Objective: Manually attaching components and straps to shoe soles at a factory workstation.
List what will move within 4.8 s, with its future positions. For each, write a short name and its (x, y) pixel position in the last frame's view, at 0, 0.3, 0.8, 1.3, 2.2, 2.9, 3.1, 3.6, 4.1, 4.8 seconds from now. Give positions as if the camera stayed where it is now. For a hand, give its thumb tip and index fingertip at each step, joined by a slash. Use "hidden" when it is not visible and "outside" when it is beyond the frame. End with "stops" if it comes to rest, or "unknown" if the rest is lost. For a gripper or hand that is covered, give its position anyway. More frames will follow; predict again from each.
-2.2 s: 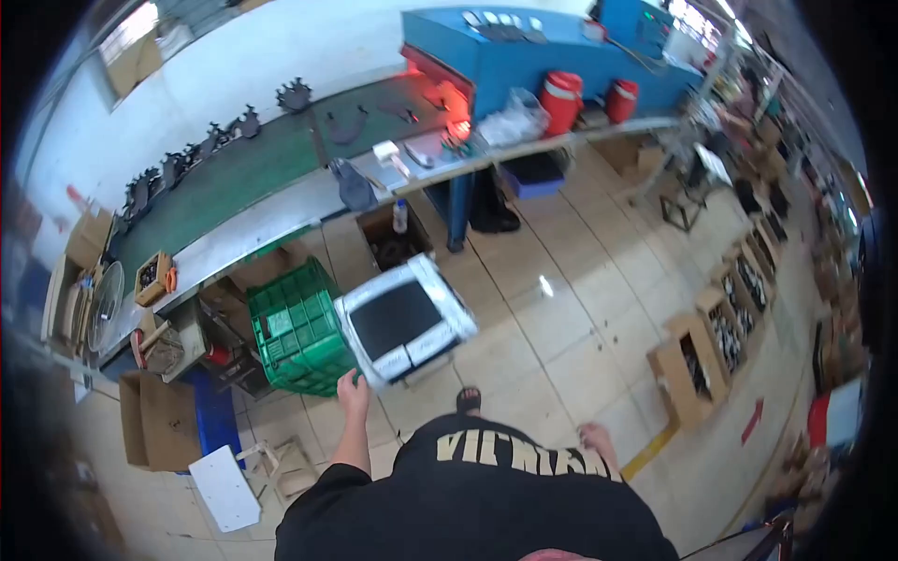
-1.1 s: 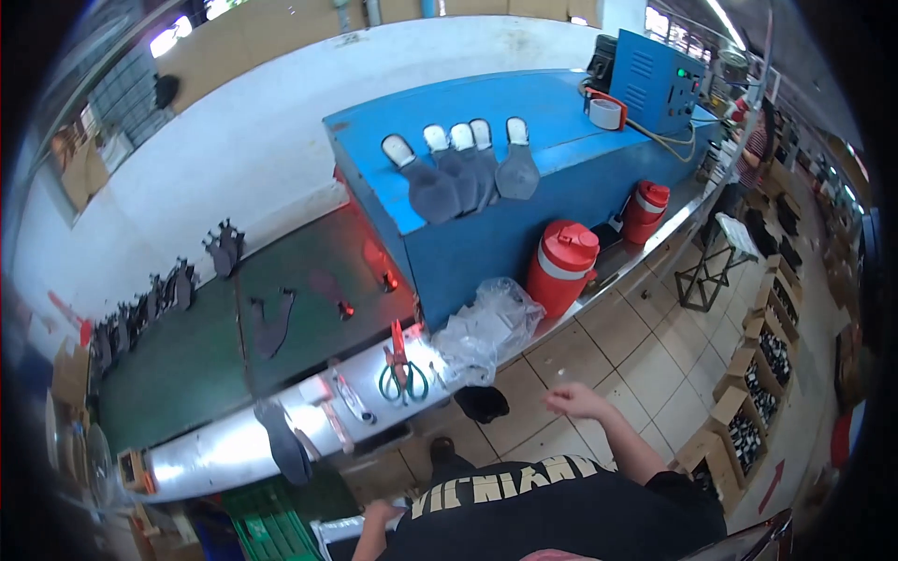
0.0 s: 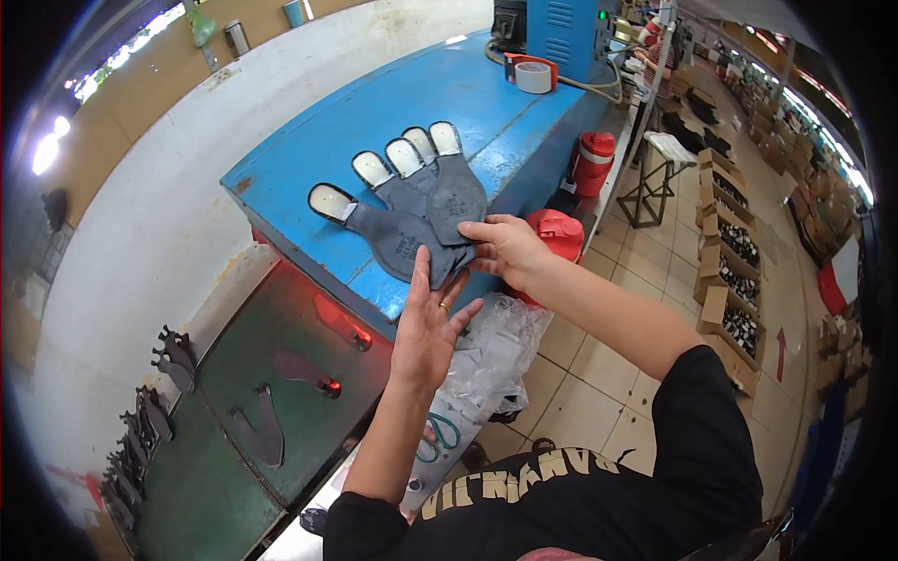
bunch of dark heeled shoe soles: (414, 206) (445, 209) (672, 182) (705, 186) (708, 129) (692, 115) (689, 106) (634, 53) (586, 72) (594, 67)
left hand: (418, 274)/(425, 249) (505, 302)/(483, 259) (684, 304)/(672, 259) (707, 190)/(708, 194) (710, 128)/(707, 132) (698, 118)/(695, 122) (704, 118)/(696, 120) (694, 147)/(688, 155) (681, 143)/(678, 153) (670, 150)/(664, 157)
right hand: (462, 221)/(465, 225) (495, 233)/(484, 232) (699, 217)/(691, 198) (714, 212)/(714, 195) (720, 141)/(715, 142) (704, 117)/(697, 117) (699, 106)/(691, 106) (642, 57)/(638, 57) (593, 71)/(591, 72) (598, 67)/(597, 71)

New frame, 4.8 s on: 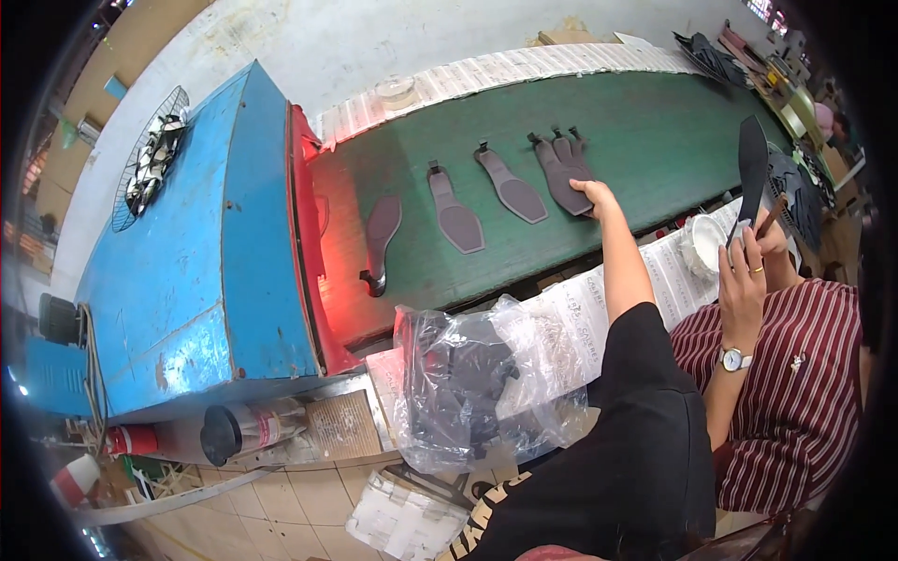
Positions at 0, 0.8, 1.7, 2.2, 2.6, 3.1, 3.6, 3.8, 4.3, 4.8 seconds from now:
bunch of dark heeled shoe soles: (564, 173) (582, 175) (540, 200) hidden hidden hidden hidden hidden hidden hidden
single black heeled shoe sole: (752, 168) (752, 168) (752, 168) (752, 168) (410, 244) outside outside outside (183, 557) (152, 517)
left hand: (379, 523)/(366, 513) (391, 495)/(382, 486) (388, 462)/(382, 453) outside outside outside outside outside (181, 556)/(180, 549) (149, 517)/(152, 511)
right hand: (572, 180)/(573, 185) (597, 172)/(588, 172) (616, 194)/(641, 156) (582, 479)/(484, 389) (464, 474)/(411, 456) outside outside outside (182, 558)/(188, 556) (142, 495)/(146, 495)

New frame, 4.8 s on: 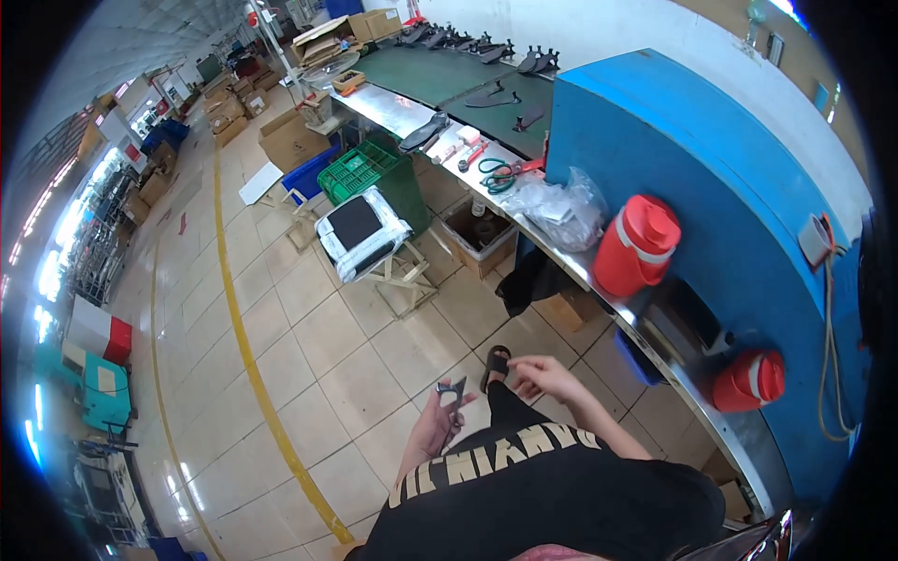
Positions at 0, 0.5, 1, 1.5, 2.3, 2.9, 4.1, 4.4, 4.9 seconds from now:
single black heeled shoe sole: (450, 404) (376, 223) (386, 145) (412, 150) (429, 160) (435, 164) (444, 170) stops
white-headed mallet: (462, 140) (462, 140) (473, 138) (446, 128) (469, 140) (458, 126) stops
left hand: (436, 390)/(451, 381) (364, 228)/(377, 227) (392, 134)/(406, 138) (422, 133)/(436, 137) (444, 130)/(462, 146) (445, 135)/(462, 148) (452, 144)/(464, 152) stops
right hand: (516, 367)/(506, 366) (454, 158)/(459, 152) (457, 159)/(463, 154) (461, 150)/(462, 136) (503, 159)/(502, 157) (480, 140)/(478, 137) (485, 144)/(480, 143) unknown

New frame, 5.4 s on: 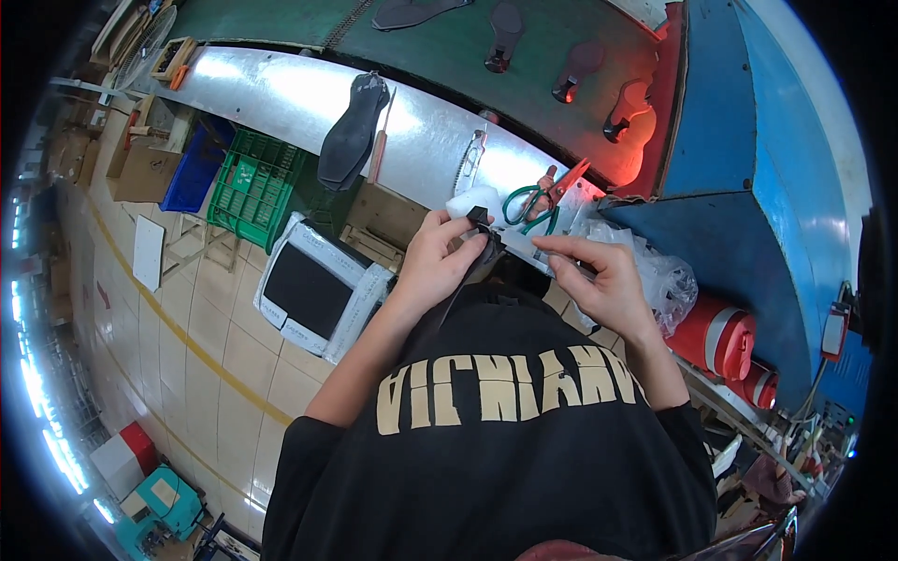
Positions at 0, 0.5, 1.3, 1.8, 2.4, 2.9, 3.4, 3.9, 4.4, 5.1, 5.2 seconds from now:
single black heeled shoe sole: (466, 273) (454, 281) (393, 268) (362, 248) (364, 254) (553, 395) (611, 500) (667, 497) (685, 509) (694, 507) (689, 503)
white-headed mallet: (507, 234) (500, 234) (471, 198) (449, 147) (409, 124) (429, 152) stops
left hand: (479, 243)/(487, 223) (473, 243)/(467, 232) (411, 195)/(441, 190) (382, 191)/(393, 176) (393, 191)/(407, 182) (606, 364)/(613, 354) (641, 497)/(639, 494) (682, 497)/(679, 499) (697, 508)/(695, 509) (704, 509)/(718, 486) (701, 504)/(715, 479)
right hand: (559, 263)/(543, 243) (556, 265)/(539, 241) (555, 252)/(538, 230) (491, 200)/(480, 184) (435, 160)/(437, 143) (617, 375)/(626, 351) (644, 505)/(653, 492) (681, 508)/(686, 501) (693, 510)/(696, 505) (715, 493)/(719, 487) (713, 486)/(717, 480)

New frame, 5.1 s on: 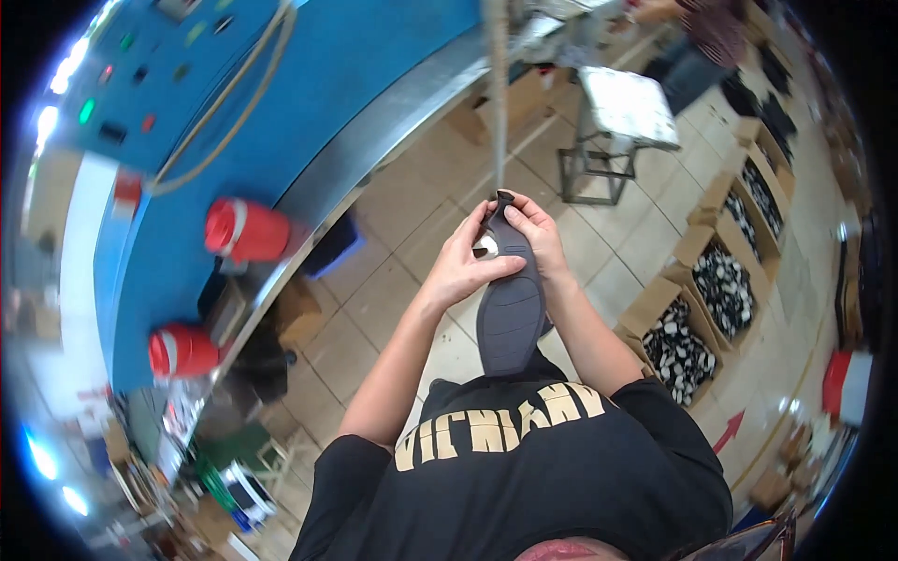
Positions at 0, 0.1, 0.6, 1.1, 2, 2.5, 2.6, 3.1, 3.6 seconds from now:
single black heeled shoe sole: (508, 292) (452, 325) (290, 461) (214, 493) (165, 462) (159, 446) stops
white-headed mallet: (169, 428) (169, 428) (169, 428) (169, 428) (163, 439) (152, 443) (150, 442) (149, 436) (150, 433)
left hand: (517, 264)/(487, 206) (449, 300)/(419, 246) (269, 452)/(256, 435) (208, 486)/(207, 485) (163, 462)/(163, 452) (162, 448)/(158, 444) stops
right hand: (509, 210)/(499, 197) (440, 247)/(431, 234) (253, 433)/(250, 430) (196, 440)/(197, 442) (168, 432)/(162, 430) (155, 426)/(147, 422) (152, 427)/(146, 423) stops

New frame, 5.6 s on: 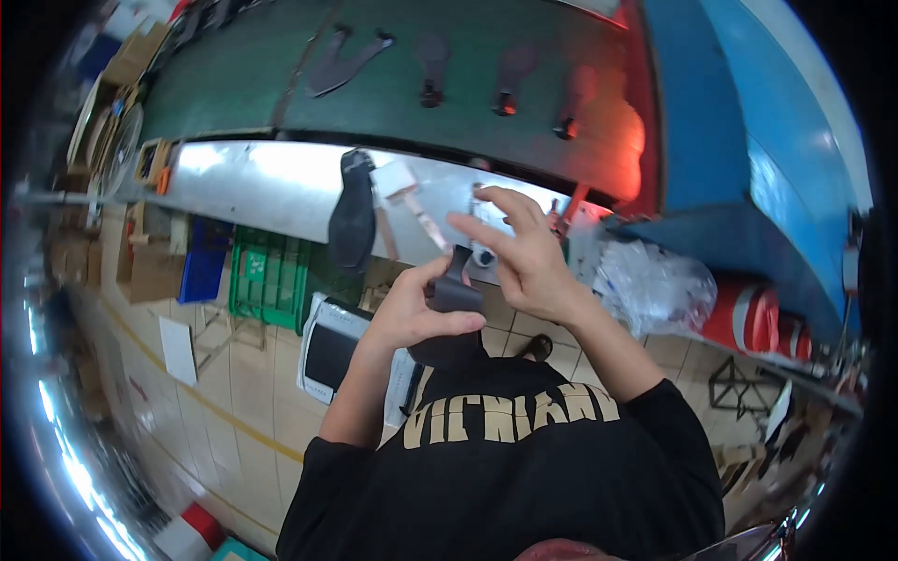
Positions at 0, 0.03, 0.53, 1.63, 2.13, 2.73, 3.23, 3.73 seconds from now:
single black heeled shoe sole: (452, 306) (468, 312) (672, 445) (768, 482) (775, 491) (790, 461) (811, 439) (845, 382)
left hand: (481, 324)/(468, 287) (496, 333)/(483, 295) (670, 467)/(671, 440) (763, 490)/(768, 483) (769, 496)/(772, 488) (797, 461)/(802, 449) (776, 443)/(770, 432) (764, 453)/(757, 450)
right hand: (513, 241)/(477, 197) (528, 253)/(488, 213) (698, 434)/(703, 427) (767, 492)/(769, 490) (775, 495)/(779, 494) (778, 472)/(779, 465) (807, 447)/(808, 442) (843, 387)/(843, 383)

